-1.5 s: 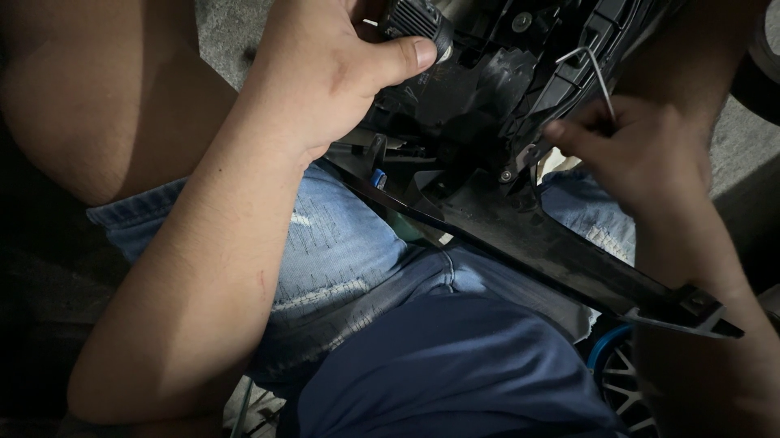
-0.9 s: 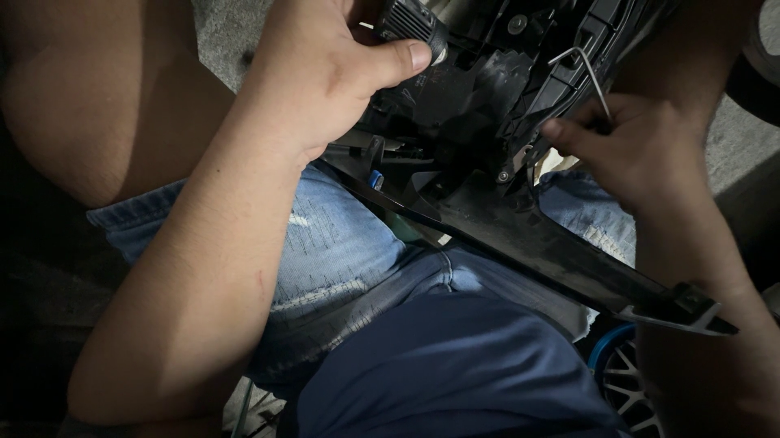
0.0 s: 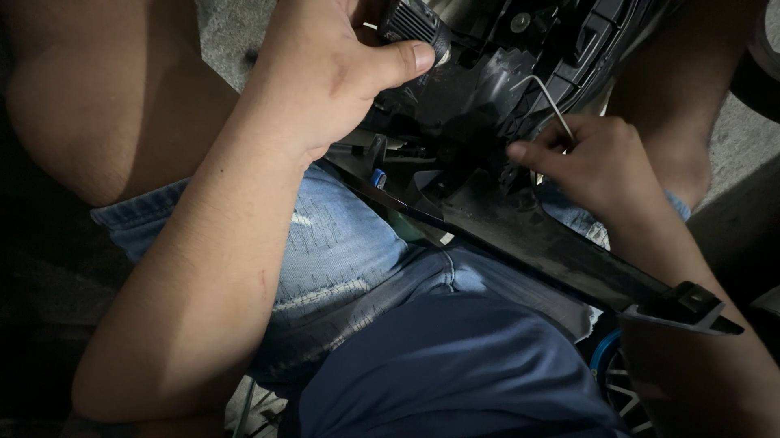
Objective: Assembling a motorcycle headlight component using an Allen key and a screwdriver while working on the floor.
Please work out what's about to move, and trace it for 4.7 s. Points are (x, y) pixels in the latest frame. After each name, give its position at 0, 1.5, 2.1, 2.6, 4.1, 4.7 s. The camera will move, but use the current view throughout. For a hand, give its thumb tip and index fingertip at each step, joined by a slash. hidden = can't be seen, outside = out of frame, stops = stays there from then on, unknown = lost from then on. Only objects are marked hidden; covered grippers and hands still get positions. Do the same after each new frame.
black finned LED lamp with bracket and cable: (417, 28) (420, 40) (427, 41) (432, 45) (513, 92) (509, 79)
silver L-shaped Allen key: (556, 109) (549, 124) (549, 122) (552, 123) (577, 73) (585, 75)
left hand: (432, 51)/(419, 7) (435, 64)/(425, 10) (439, 68)/(431, 16) (444, 74)/(433, 14) (495, 111)/(520, 55) (495, 80)/(519, 47)
right hand: (516, 151)/(542, 159) (507, 169)/(540, 175) (507, 169)/(538, 173) (508, 169)/(540, 174) (544, 110)/(533, 125) (555, 110)/(535, 130)

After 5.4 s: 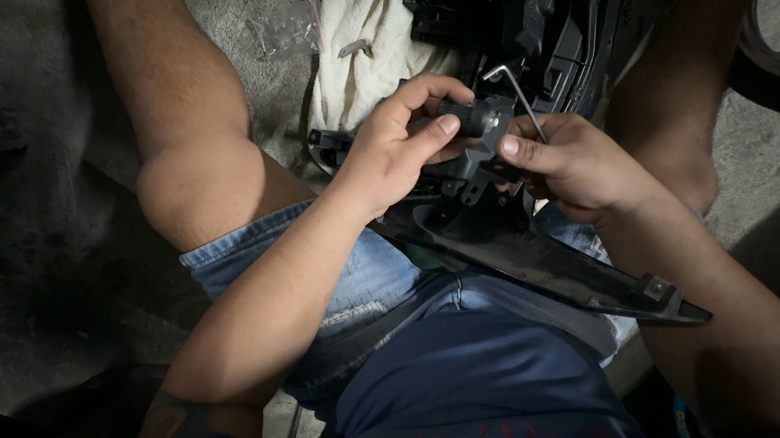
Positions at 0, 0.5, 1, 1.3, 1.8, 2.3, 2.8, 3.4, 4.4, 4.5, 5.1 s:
black finned LED lamp with bracket and cable: (470, 120) (467, 121) (468, 126) (472, 136) (471, 140) (473, 136) (492, 117) (581, 122) (604, 129) (598, 130) (587, 128)
silver L-shaped Allen key: (528, 107) (532, 107) (531, 109) (526, 110) (521, 107) (547, 92) (585, 70) (751, 110) (774, 116) (768, 113) (744, 107)
left hand: (457, 121)/(467, 99) (454, 121)/(463, 100) (454, 122)/(464, 105) (459, 144)/(470, 118) (472, 165)/(475, 120) (470, 164)/(480, 118) (486, 153)/(504, 88) (530, 139)/(530, 92) (560, 148)/(541, 97) (560, 150)/(538, 99) (561, 140)/(541, 100)
right hand: (507, 140)/(494, 150) (510, 140)/(505, 155) (510, 141)/(505, 156) (510, 146)/(498, 159) (502, 146)/(493, 154) (509, 130)/(503, 118) (521, 135)/(521, 95) (590, 162)/(635, 104) (626, 163)/(659, 107) (618, 168)/(647, 110) (611, 161)/(632, 111)

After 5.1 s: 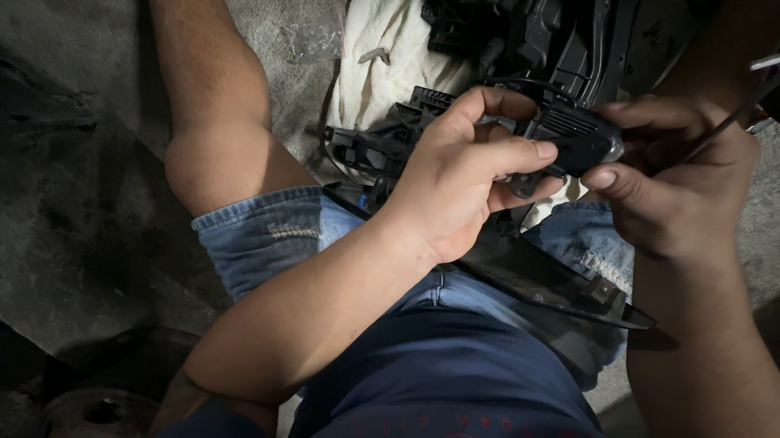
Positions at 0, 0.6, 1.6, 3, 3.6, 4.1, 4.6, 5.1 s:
black finned LED lamp with bracket and cable: (573, 137) (568, 140) (546, 134) (515, 101) (525, 94) (542, 112) (540, 127) (540, 123)
silver L-shaped Allen key: (724, 125) (720, 113) (709, 89) (686, 87) (679, 68) (681, 62) (636, 83) (603, 105)
left hand: (543, 147)/(534, 108) (535, 148)/(531, 115) (523, 145)/(526, 110) (483, 119)/(493, 90) (504, 114)/(498, 76) (522, 128)/(514, 92) (522, 130)/(516, 115) (529, 132)/(532, 110)
right hand: (594, 170)/(620, 124) (581, 160)/(609, 119) (611, 126)/(603, 110) (616, 121)/(600, 113) (599, 120)/(596, 103) (615, 122)/(629, 106) (603, 113)/(632, 104) (590, 124)/(594, 119)

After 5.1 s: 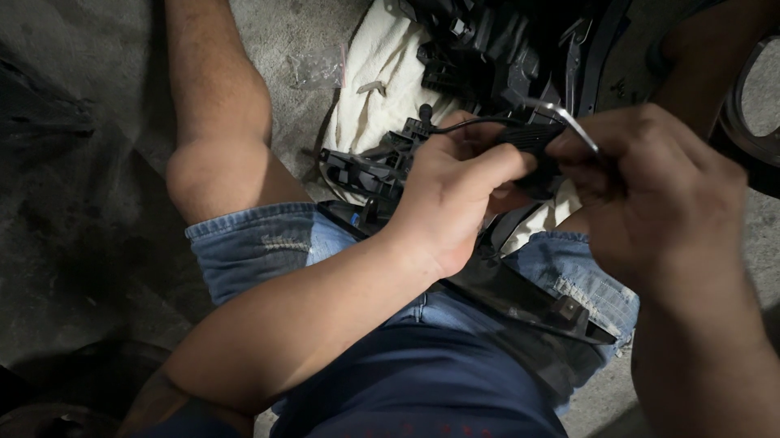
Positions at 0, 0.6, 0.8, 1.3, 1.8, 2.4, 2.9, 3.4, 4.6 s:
black finned LED lamp with bracket and cable: (531, 151) (542, 158) (543, 162) (527, 174) (529, 176) (536, 183) (525, 168) (524, 160) (537, 151)
silver L-shaped Allen key: (585, 137) (706, 98) (717, 114) (580, 142) (585, 191) (696, 91) (652, 121) (725, 115) (585, 166)
small silver socket-head bolt: hidden (650, 129) (666, 159) hidden hidden hidden hidden hidden hidden
small silver washer: hidden (543, 168) (543, 172) hidden hidden (537, 187) (526, 171) (527, 164) hidden
left hand: (521, 157)/(524, 139) (529, 161)/(533, 151) (527, 165)/(529, 157) (522, 179)/(522, 169) (520, 182)/(520, 167) (519, 183)/(522, 167) (509, 169)/(515, 160) (509, 164)/(513, 160) (540, 174)/(525, 133)
right hand: (574, 153)/(578, 148) (630, 150)/(654, 141) (644, 165)/(675, 154) (544, 201)/(551, 160) (556, 196)/(564, 182) (653, 157)/(638, 152) (633, 146)/(628, 144) (649, 150)/(650, 142) (558, 168)/(587, 150)

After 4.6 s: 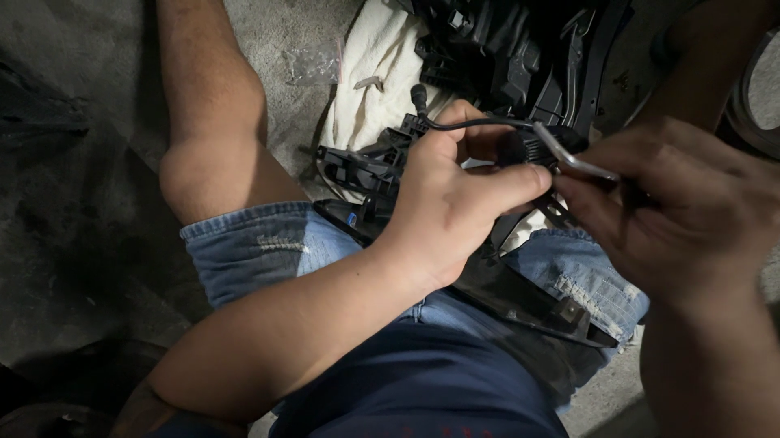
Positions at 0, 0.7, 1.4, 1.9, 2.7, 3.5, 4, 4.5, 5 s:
black finned LED lamp with bracket and cable: (536, 152) (576, 144) (580, 123) (586, 120) (572, 118) (571, 123) (572, 109) (582, 129) (579, 140)
silver L-shaped Allen key: (585, 168) (659, 162) (749, 125) (683, 125) (731, 125) (669, 138) (774, 122) (748, 101) (746, 104)
small silver socket-head bolt: hidden hidden hidden hidden (598, 152) (591, 152) (586, 127) (594, 140) (587, 146)
small silver washer: hidden hidden hidden hidden hidden hidden (582, 126) (587, 142) (584, 149)
left hand: (540, 175)/(524, 134) (567, 209)/(533, 148) (565, 199)/(514, 143) (568, 196)/(524, 135) (559, 191)/(516, 134) (553, 189)/(513, 128) (528, 153)/(519, 91) (536, 162)/(538, 110) (526, 158)/(537, 121)
right hand: (558, 170)/(588, 151) (591, 180)/(628, 154) (613, 165)/(639, 148) (595, 158)/(636, 146) (605, 159)/(640, 130) (601, 150)/(620, 140) (599, 183)/(623, 133) (582, 180)/(635, 88) (585, 189)/(629, 96)

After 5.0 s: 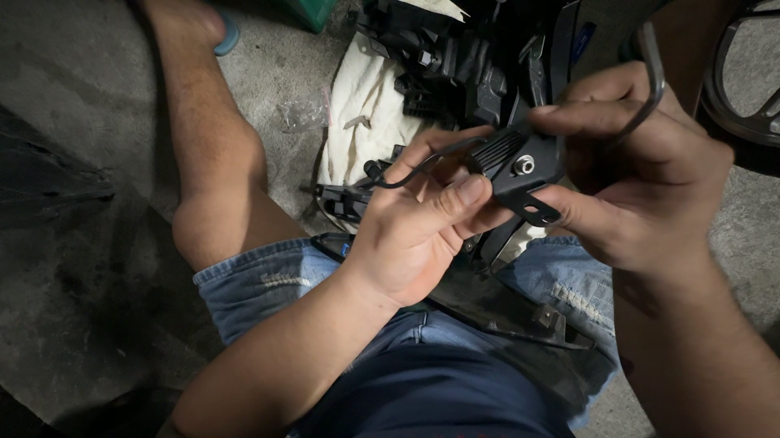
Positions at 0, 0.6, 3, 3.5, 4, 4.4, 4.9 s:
black finned LED lamp with bracket and cable: (516, 159) (513, 165) (467, 123) (487, 144) (466, 133) (459, 105) (486, 127)
silver L-shaped Allen key: (643, 114) (637, 129) hidden hidden hidden (574, 147) (619, 133)
small silver socket-head bolt: (524, 164) (523, 170) hidden hidden (476, 152) (464, 107) (478, 136)
small silver washer: (522, 167) (521, 171) (472, 141) (469, 128) (466, 117) (463, 108) (487, 131)
left hand: (473, 181)/(481, 146) (467, 177)/(478, 144) (453, 155)/(442, 93) (472, 177)/(469, 108) (461, 168)/(457, 107) (445, 120)/(438, 76) (464, 141)/(467, 104)

